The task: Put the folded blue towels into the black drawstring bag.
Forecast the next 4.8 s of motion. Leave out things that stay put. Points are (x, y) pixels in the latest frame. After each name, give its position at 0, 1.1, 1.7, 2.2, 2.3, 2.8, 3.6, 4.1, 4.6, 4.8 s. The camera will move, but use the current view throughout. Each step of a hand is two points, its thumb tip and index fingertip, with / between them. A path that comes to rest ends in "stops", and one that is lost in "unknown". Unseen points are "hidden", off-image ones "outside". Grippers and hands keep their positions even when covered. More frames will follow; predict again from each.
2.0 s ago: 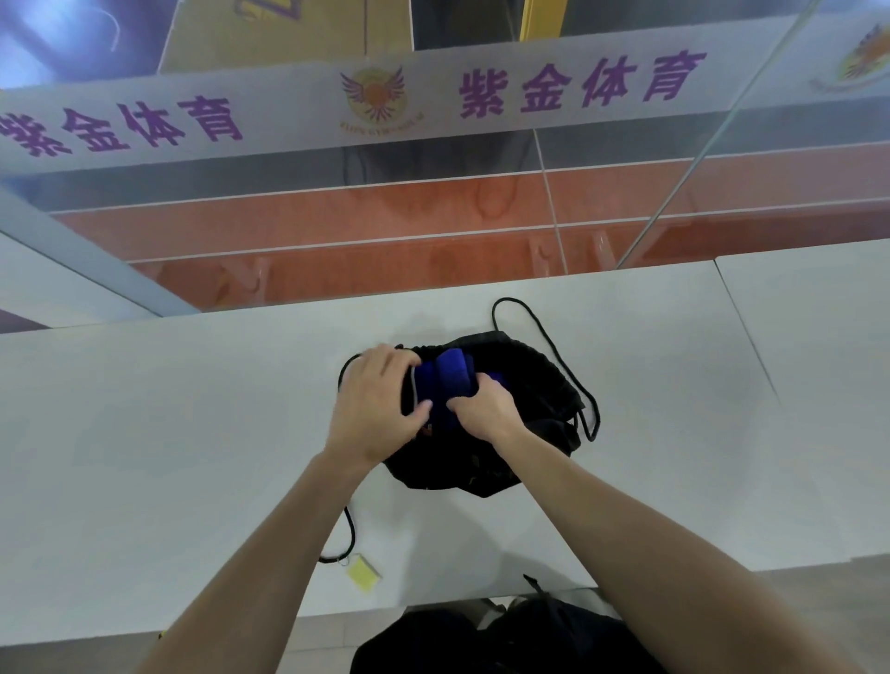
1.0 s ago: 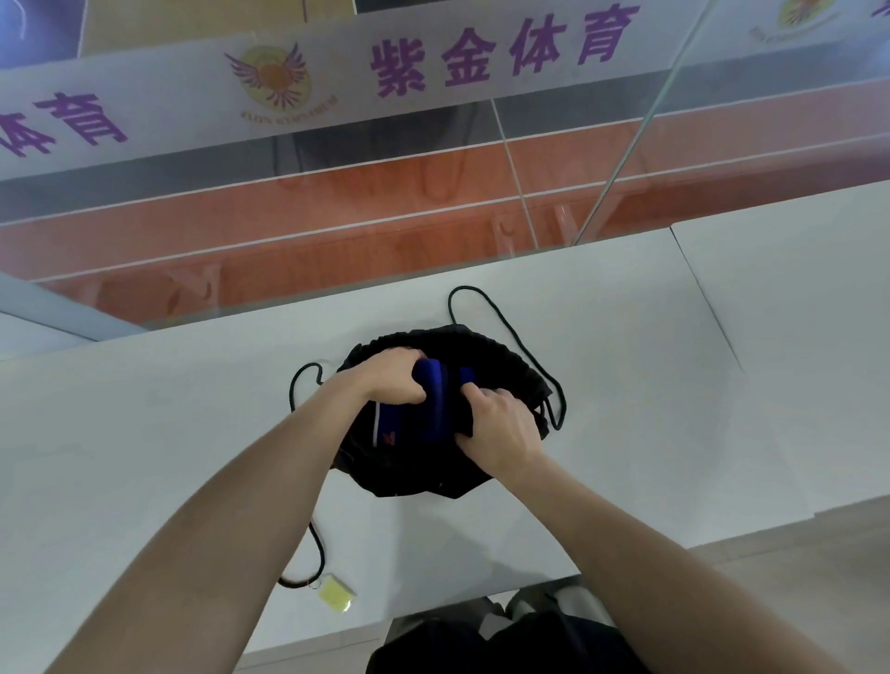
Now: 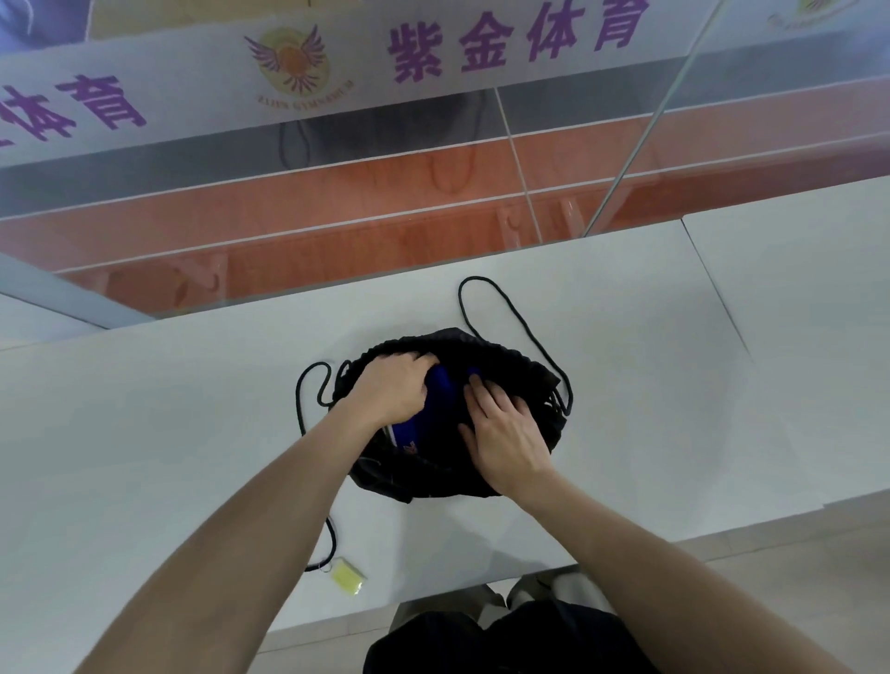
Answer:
folded blue towels: (437, 406) (441, 415) (440, 410) (433, 402) (436, 402) (448, 399) hidden hidden (468, 383) hidden
black drawstring bag: (448, 424) (469, 437) (472, 434) (471, 448) (477, 447) (471, 428) (476, 428) (476, 418) (479, 436) (484, 430)
left hand: (418, 381)/(433, 359) (340, 449)/(351, 416) (401, 479)/(380, 453) (308, 398)/(327, 441) (272, 400)/(306, 431) (376, 427)/(368, 383) (347, 394)/(347, 385) (400, 358)/(384, 366) (431, 424)/(422, 426) (415, 369)/(416, 376)
right hand: (464, 419)/(476, 387) (538, 395)/(551, 361) (559, 402)/(597, 412) (630, 337)/(640, 382) (660, 343)/(640, 374) (608, 387)/(598, 409) (654, 386)/(631, 383) (570, 369)/(572, 305) (535, 367)/(572, 388) (547, 335)/(575, 369)

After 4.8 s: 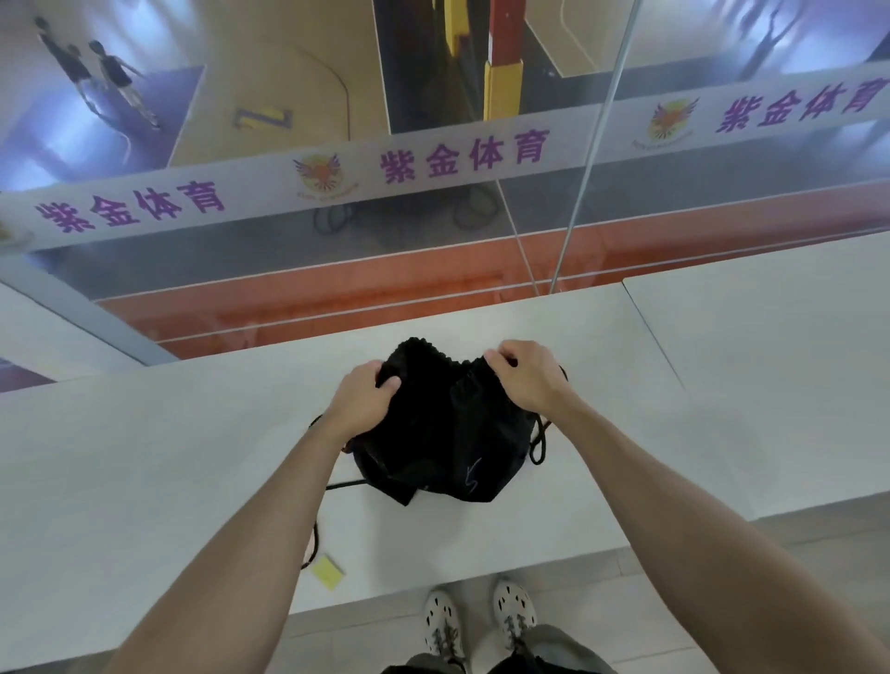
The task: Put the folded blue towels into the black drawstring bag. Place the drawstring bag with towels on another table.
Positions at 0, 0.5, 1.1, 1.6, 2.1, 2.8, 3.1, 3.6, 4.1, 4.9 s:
black drawstring bag: (442, 424) (441, 359) (452, 416) (489, 434) (738, 568) hidden hidden hidden hidden hidden
left hand: (393, 379)/(394, 387) (361, 287)/(325, 310) (301, 285)/(300, 323) (524, 383)/(516, 341) (826, 574)/(839, 518) unknown
right hand: (491, 350)/(514, 376) (521, 257)/(537, 300) (663, 297)/(686, 315) (626, 351)/(653, 389) outside unknown

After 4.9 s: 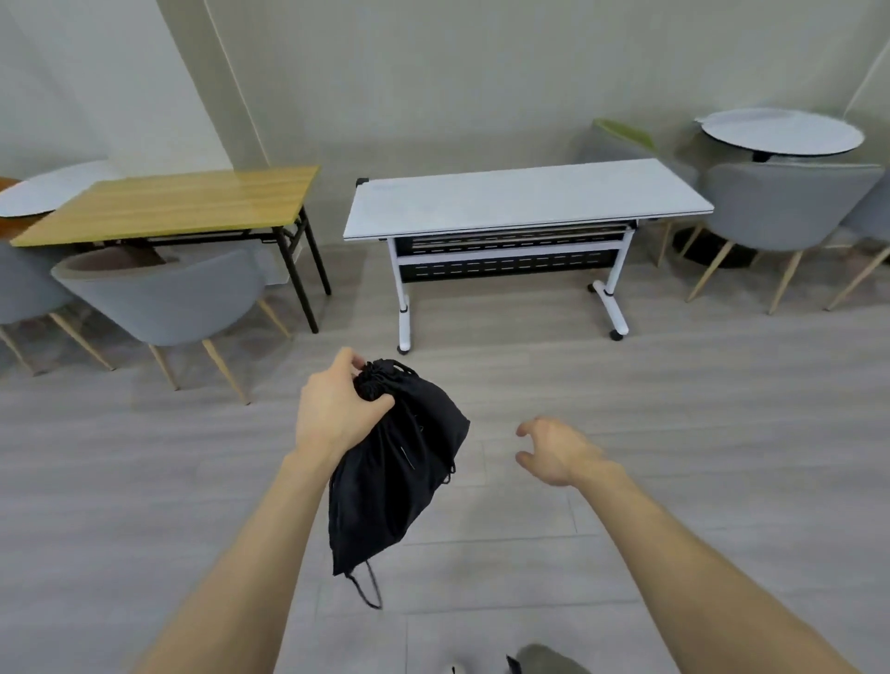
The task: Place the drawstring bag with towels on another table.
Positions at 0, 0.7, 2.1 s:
black drawstring bag: (392, 459) (390, 204) (404, 187)
left hand: (389, 396)/(369, 375) (373, 165)/(362, 148) (413, 185)/(425, 181)
right hand: (520, 452)/(522, 430) (474, 249)/(478, 249) (432, 176)/(431, 157)

